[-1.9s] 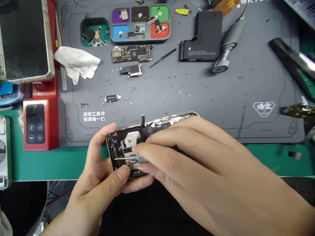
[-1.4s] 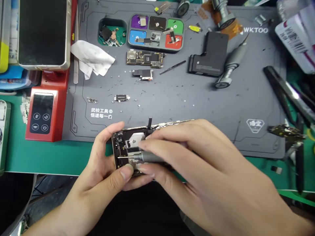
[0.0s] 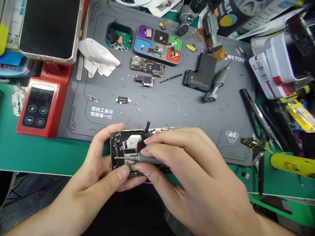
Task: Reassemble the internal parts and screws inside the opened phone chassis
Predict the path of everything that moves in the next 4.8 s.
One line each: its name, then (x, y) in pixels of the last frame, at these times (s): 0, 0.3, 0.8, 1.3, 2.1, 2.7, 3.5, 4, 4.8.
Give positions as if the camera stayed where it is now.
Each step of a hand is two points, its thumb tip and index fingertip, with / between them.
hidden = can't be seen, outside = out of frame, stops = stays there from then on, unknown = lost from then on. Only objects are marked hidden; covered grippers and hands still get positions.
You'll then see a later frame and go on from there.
grey precision screwdriver: (146, 158) (147, 158) (148, 159) (146, 158) (148, 158) (146, 158) (140, 159) (145, 159) (141, 159)
left hand: (134, 156)/(123, 112) (125, 166)/(119, 123) (124, 167)/(119, 126) (125, 165)/(121, 126) (124, 165)/(120, 125) (124, 164)/(119, 124) (123, 166)/(115, 121) (124, 164)/(117, 118) (127, 165)/(120, 121)
right hand: (147, 154)/(142, 156) (144, 153)/(139, 151) (146, 156)/(141, 153) (145, 155)/(143, 156) (144, 157)/(138, 150) (144, 154)/(140, 159) (143, 157)/(137, 161) (145, 156)/(135, 154) (149, 157)/(137, 163)

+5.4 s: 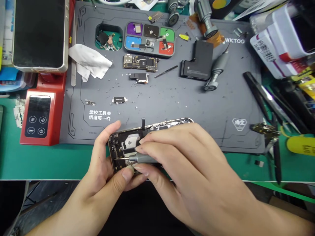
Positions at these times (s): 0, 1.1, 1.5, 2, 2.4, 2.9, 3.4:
grey precision screwdriver: (145, 158) (144, 159) (146, 159) (146, 151) stops
right hand: (145, 156)/(139, 161) (144, 153)/(138, 161) (146, 156)/(138, 158) (144, 147)/(135, 148) (141, 147)/(134, 146) (143, 145)/(135, 149) (152, 147)/(137, 152)

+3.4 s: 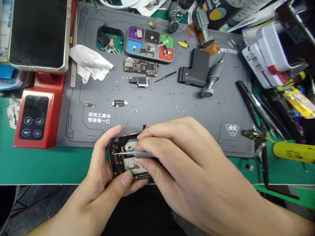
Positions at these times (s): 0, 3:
opened phone chassis: (149, 154) (160, 179)
grey precision screwdriver: (144, 154) (244, 137)
left hand: (129, 167)/(120, 126) (148, 199)/(122, 168)
right hand: (151, 151)/(137, 156) (229, 132)/(210, 152)

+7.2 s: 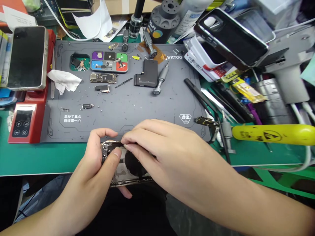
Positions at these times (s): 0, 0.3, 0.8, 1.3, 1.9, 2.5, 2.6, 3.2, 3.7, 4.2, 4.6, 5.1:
opened phone chassis: (135, 165) (133, 162) (130, 162) (128, 162) (127, 163) (127, 165) (127, 166) (119, 171) (111, 177) (107, 179) (105, 179) (101, 179)
left hand: (123, 143)/(113, 138) (119, 141)/(112, 137) (117, 141)/(112, 139) (117, 135)/(115, 134) (115, 140)/(111, 145) (110, 144)/(105, 143) (113, 146)/(105, 143) (108, 142)/(90, 130) (116, 143)/(110, 140) (116, 144)/(113, 145) (115, 145)/(113, 147) (105, 129)/(108, 130)
right hand: (135, 141)/(126, 151) (130, 142)/(123, 151) (128, 141)/(118, 148) (129, 142)/(118, 153) (129, 145)/(117, 152) (118, 142)/(119, 151) (120, 144)/(122, 153) (114, 147)/(113, 153) (110, 164)/(117, 156) (117, 151)/(115, 151) (116, 157)/(116, 150) (116, 157)/(116, 149)

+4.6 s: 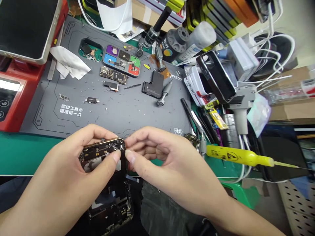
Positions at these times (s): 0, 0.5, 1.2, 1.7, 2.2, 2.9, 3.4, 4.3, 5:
opened phone chassis: (107, 186) (107, 187) (110, 189) (114, 195) (125, 178) (125, 169) (127, 169) (128, 169) (124, 170)
left hand: (121, 147)/(117, 148) (121, 127)/(115, 129) (125, 152)/(120, 141) (126, 158)/(117, 143) (113, 147)/(94, 137) (117, 142)/(100, 139) (119, 141)/(103, 141) (126, 140)/(103, 140) (120, 141)/(103, 141)
right hand: (121, 161)/(122, 153) (120, 160)/(121, 151) (123, 160)/(121, 151) (130, 169)/(119, 160) (140, 146)/(133, 143) (142, 149)/(126, 152) (142, 147)/(129, 153) (141, 145)/(134, 157) (136, 147)/(133, 162)

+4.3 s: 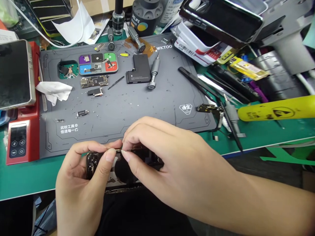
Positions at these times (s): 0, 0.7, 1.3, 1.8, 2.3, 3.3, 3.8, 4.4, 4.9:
opened phone chassis: (126, 170) (124, 171) (127, 174) (113, 185) (107, 200) (107, 199) (104, 204) (107, 205) (108, 204)
left hand: (114, 144)/(99, 149) (112, 146)/(101, 149) (114, 152)/(97, 139) (109, 159)/(91, 155) (111, 166)/(81, 143) (112, 163)/(92, 140) (113, 162)/(96, 143) (115, 164)/(102, 147) (118, 167)/(104, 152)
right hand: (131, 144)/(128, 157) (127, 147)/(129, 162) (131, 148)/(130, 159) (127, 160)/(125, 171) (124, 181)/(127, 187) (121, 187)/(129, 182) stops

